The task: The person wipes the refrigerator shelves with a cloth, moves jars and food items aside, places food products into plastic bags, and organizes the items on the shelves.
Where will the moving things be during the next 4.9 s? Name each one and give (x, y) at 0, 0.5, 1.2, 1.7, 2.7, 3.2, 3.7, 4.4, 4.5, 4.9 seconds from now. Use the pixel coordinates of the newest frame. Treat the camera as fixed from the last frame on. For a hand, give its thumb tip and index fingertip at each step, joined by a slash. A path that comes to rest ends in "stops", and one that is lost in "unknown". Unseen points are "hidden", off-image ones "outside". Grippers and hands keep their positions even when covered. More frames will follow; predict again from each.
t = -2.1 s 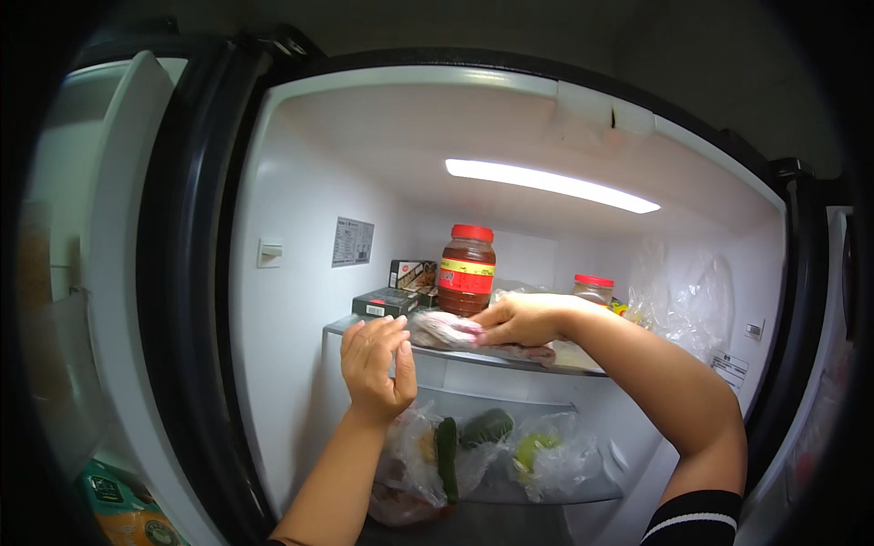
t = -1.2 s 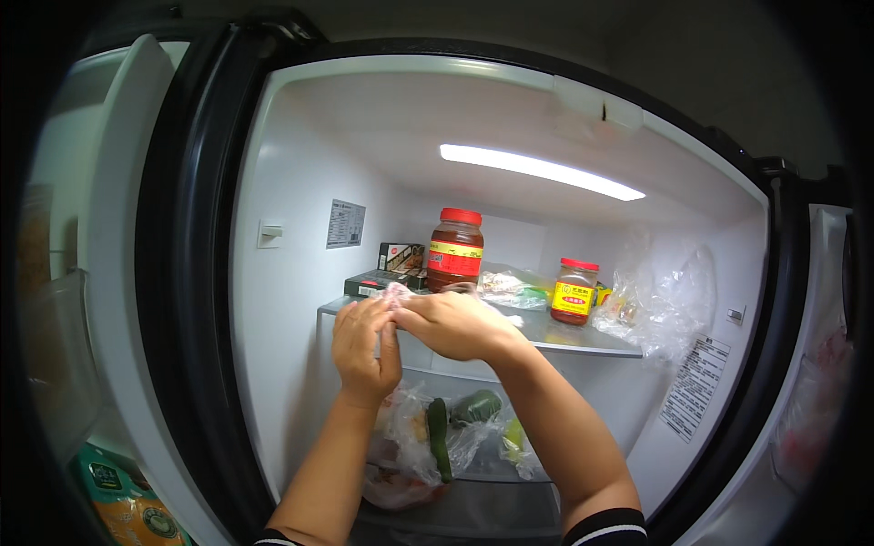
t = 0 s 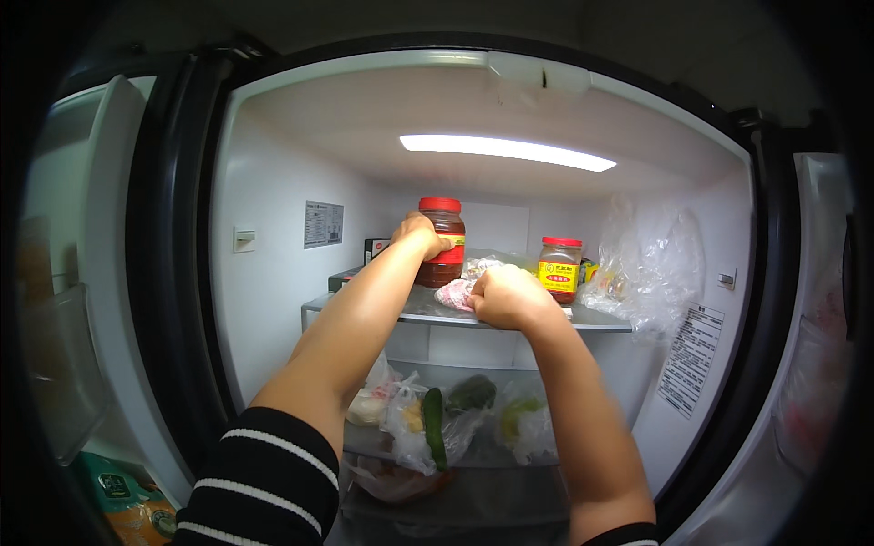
pink and white cloth: (459, 295) (469, 284) (436, 286) (429, 264) (465, 250) (450, 267) (397, 251) (469, 276) (473, 278) (470, 296)
large red-lidded sauce jar: (438, 243) (440, 244) (389, 228) (391, 231) (408, 234) (397, 230) (390, 219) (405, 224) stops
left hand: (450, 247)/(413, 225) (463, 244)/(417, 217) (396, 200)/(379, 218) (394, 198)/(391, 223) (384, 186)/(416, 206) (378, 186)/(406, 203) (386, 185)/(426, 205) (390, 185)/(402, 199) (395, 188)/(398, 199) (426, 212)/(371, 195)
right hand: (472, 300)/(481, 302) (479, 296)/(481, 291) (472, 293)/(467, 298) (442, 244)/(436, 227) (470, 221)/(467, 214) (457, 244)/(465, 235) (422, 278)/(404, 262) (479, 264)/(487, 265) (484, 264)/(490, 264) (434, 282)/(436, 279)

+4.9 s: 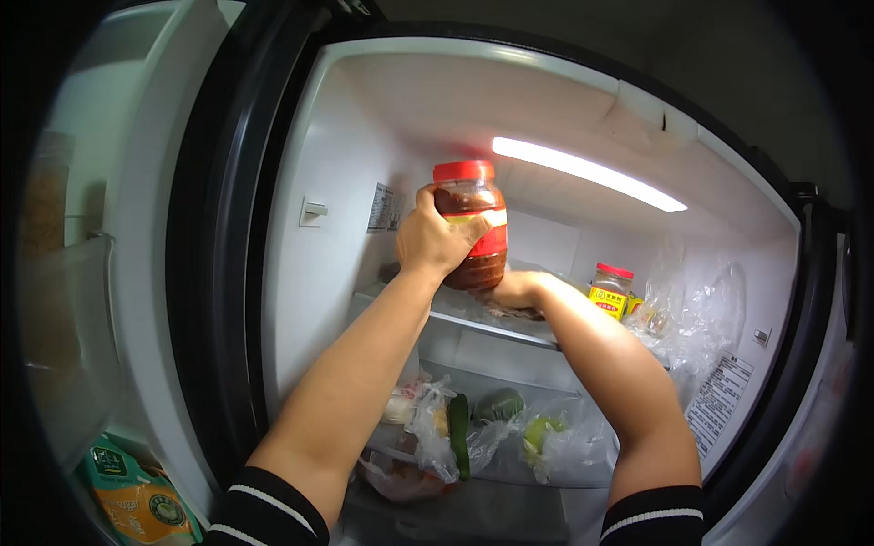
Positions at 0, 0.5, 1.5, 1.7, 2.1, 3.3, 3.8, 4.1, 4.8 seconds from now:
pink and white cloth: (511, 308) (515, 298) (548, 333) (542, 324) (490, 322) (567, 347) (573, 353) (572, 352) (625, 335)
large red-lidded sauce jar: (470, 227) (459, 221) (452, 224) (446, 218) (449, 218) (546, 260) stops
dark green food box: hidden (382, 274) (382, 274) (382, 274) (382, 274) (382, 274) (421, 292) (426, 293) (468, 295)
left hand: (492, 219)/(434, 191) (491, 221)/(429, 181) (473, 219)/(415, 191) (474, 216)/(412, 187) (473, 214)/(414, 184) (514, 247)/(491, 240) (424, 293)/(417, 277) (435, 297)/(422, 280) (419, 260)/(424, 251)
right hand: (479, 289)/(479, 286) (490, 273)/(485, 263) (551, 315)/(549, 321) (536, 316)/(550, 309) (493, 321)/(479, 310) (568, 328)/(573, 331) (567, 325)/(568, 328) (563, 322)/(569, 319) (448, 346)/(464, 302)

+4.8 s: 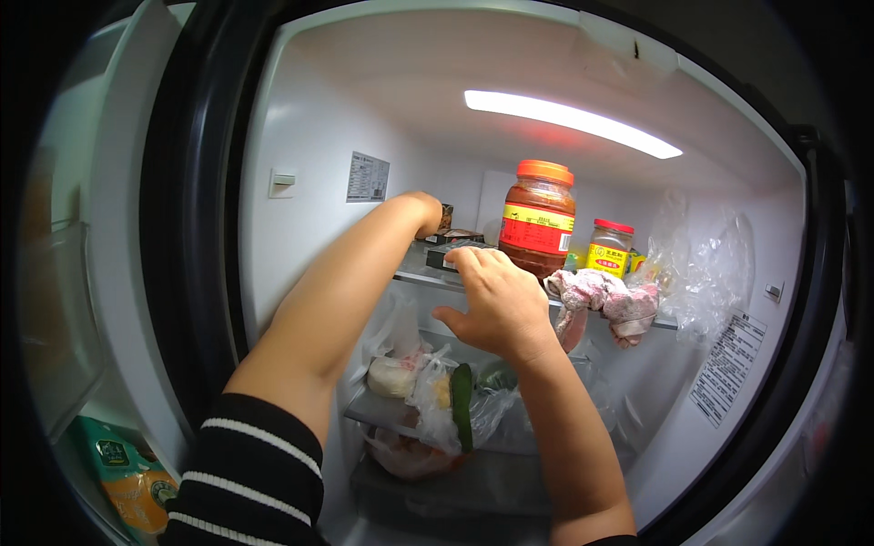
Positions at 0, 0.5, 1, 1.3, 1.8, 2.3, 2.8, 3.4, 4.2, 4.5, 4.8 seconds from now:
dark green food box: (445, 259) (445, 259) (445, 259) (445, 259) (445, 259) (445, 259) (466, 269) (474, 270) (457, 256) stops
dark food box with picture: (444, 217) (442, 219) (435, 209) (436, 213) (431, 198) (434, 227) (451, 215) (415, 237) (432, 243) (433, 248) (434, 232)
dark green food box: (460, 238) (460, 238) (460, 238) (460, 238) (460, 238) (460, 238) (418, 235) (417, 247) (410, 249) (414, 253) (418, 245)
left hand: (416, 230)/(421, 220) (414, 231)/(417, 234) (423, 238)/(426, 239) (416, 236)/(421, 239) (409, 230)/(407, 205) (416, 232)/(417, 208) (419, 225)/(423, 209) (413, 230)/(426, 230) (456, 245)/(434, 236) (460, 248)/(430, 238) (441, 250)/(425, 233)
right hand: (443, 312)/(456, 265) (442, 284)/(460, 237) (454, 235)/(454, 238) (459, 238)/(463, 240) (451, 236)/(448, 239) (444, 231)/(443, 235) (413, 257)/(435, 254) (429, 268)/(454, 255) (443, 265)/(492, 260) stops

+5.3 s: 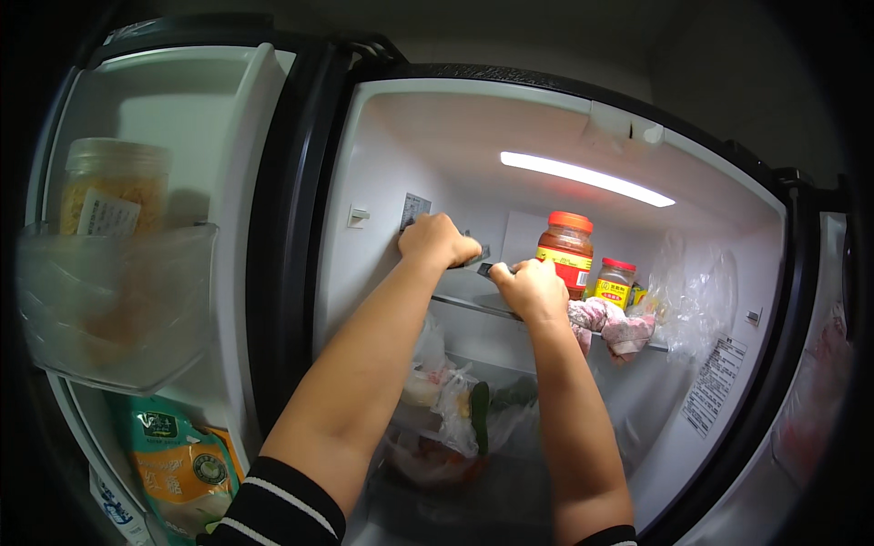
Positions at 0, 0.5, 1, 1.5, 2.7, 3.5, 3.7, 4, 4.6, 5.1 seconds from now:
pink and white cloth: (608, 325) (608, 325) (608, 325) (608, 325) (608, 325) (530, 301) (487, 231) (452, 278) (481, 279) (465, 287)
dark green food box: (493, 270) (513, 292) (439, 477) (427, 518) outside outside hidden hidden hidden hidden
dark food box with picture: (470, 247) (489, 274) (422, 447) (427, 485) (413, 534) (413, 534) hidden hidden hidden hidden
dark green food box: (471, 258) (462, 292) (402, 458) (425, 480) (416, 525) (416, 525) hidden hidden hidden hidden
left hand: (465, 250)/(445, 246) (481, 324)/(474, 300) (405, 497)/(417, 470) (408, 537)/(404, 507) (393, 542)/(374, 513) (440, 297)/(438, 280) (437, 301)/(438, 292) (436, 307)/(439, 294) (432, 311)/(441, 295) (430, 305)/(428, 290)
right hand: (496, 268)/(517, 274) (521, 337)/(516, 316) (438, 497)/(464, 468) (405, 535)/(452, 498) outside/(447, 534) (527, 290)/(535, 288) (489, 229)/(498, 223) (468, 288)/(463, 282) (477, 278)/(477, 274) (488, 279)/(463, 280)

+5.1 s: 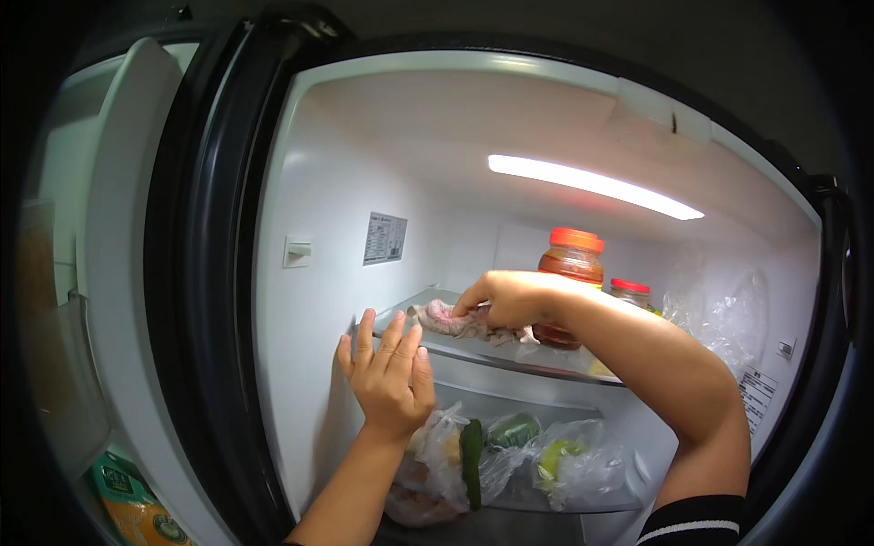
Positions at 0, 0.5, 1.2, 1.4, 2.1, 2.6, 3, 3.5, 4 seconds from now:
pink and white cloth: (457, 322) (464, 312) (467, 272) (449, 283) (450, 287) (446, 288) (474, 305) (481, 321) (433, 295)
left hand: (413, 351)/(410, 331) (423, 350)/(424, 333) (417, 356)/(419, 336) (416, 355)/(421, 337) (414, 356)/(420, 337) (402, 353)/(408, 333) (408, 355)/(415, 335) (391, 359)/(397, 337) (387, 360)/(434, 369)
right hand: (484, 311)/(455, 312) (450, 311)/(440, 304) (457, 260)/(459, 251) (445, 295)/(443, 277) (458, 293)/(452, 286) (483, 275)/(460, 272) (476, 317)/(475, 309) (490, 320)/(501, 321) (446, 303)/(427, 304)

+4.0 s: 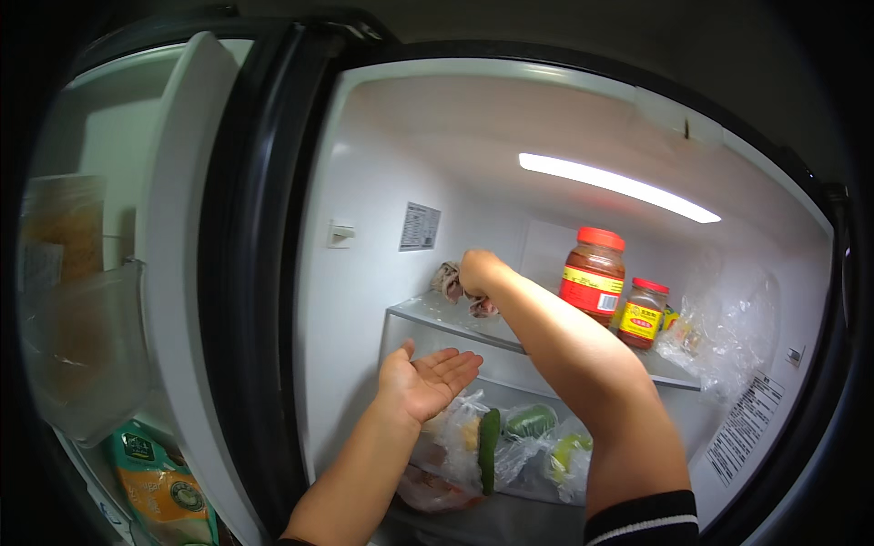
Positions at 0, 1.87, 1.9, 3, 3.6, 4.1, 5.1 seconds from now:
pink and white cloth: (456, 285) (484, 327) (483, 327) (561, 318) (480, 309) (499, 314) (648, 325)
left hand: (410, 343)/(454, 354) (453, 323)/(492, 308) (452, 325)/(490, 312) (458, 344)/(497, 351) (408, 320)/(448, 322) (433, 328)/(467, 319) (552, 361)/(584, 364)
right hand: (468, 293)/(451, 293) (464, 306)/(452, 299) (463, 301)/(451, 296) (542, 300)/(546, 295) (456, 286)/(456, 286) (495, 349)/(486, 326) (640, 299)/(640, 291)

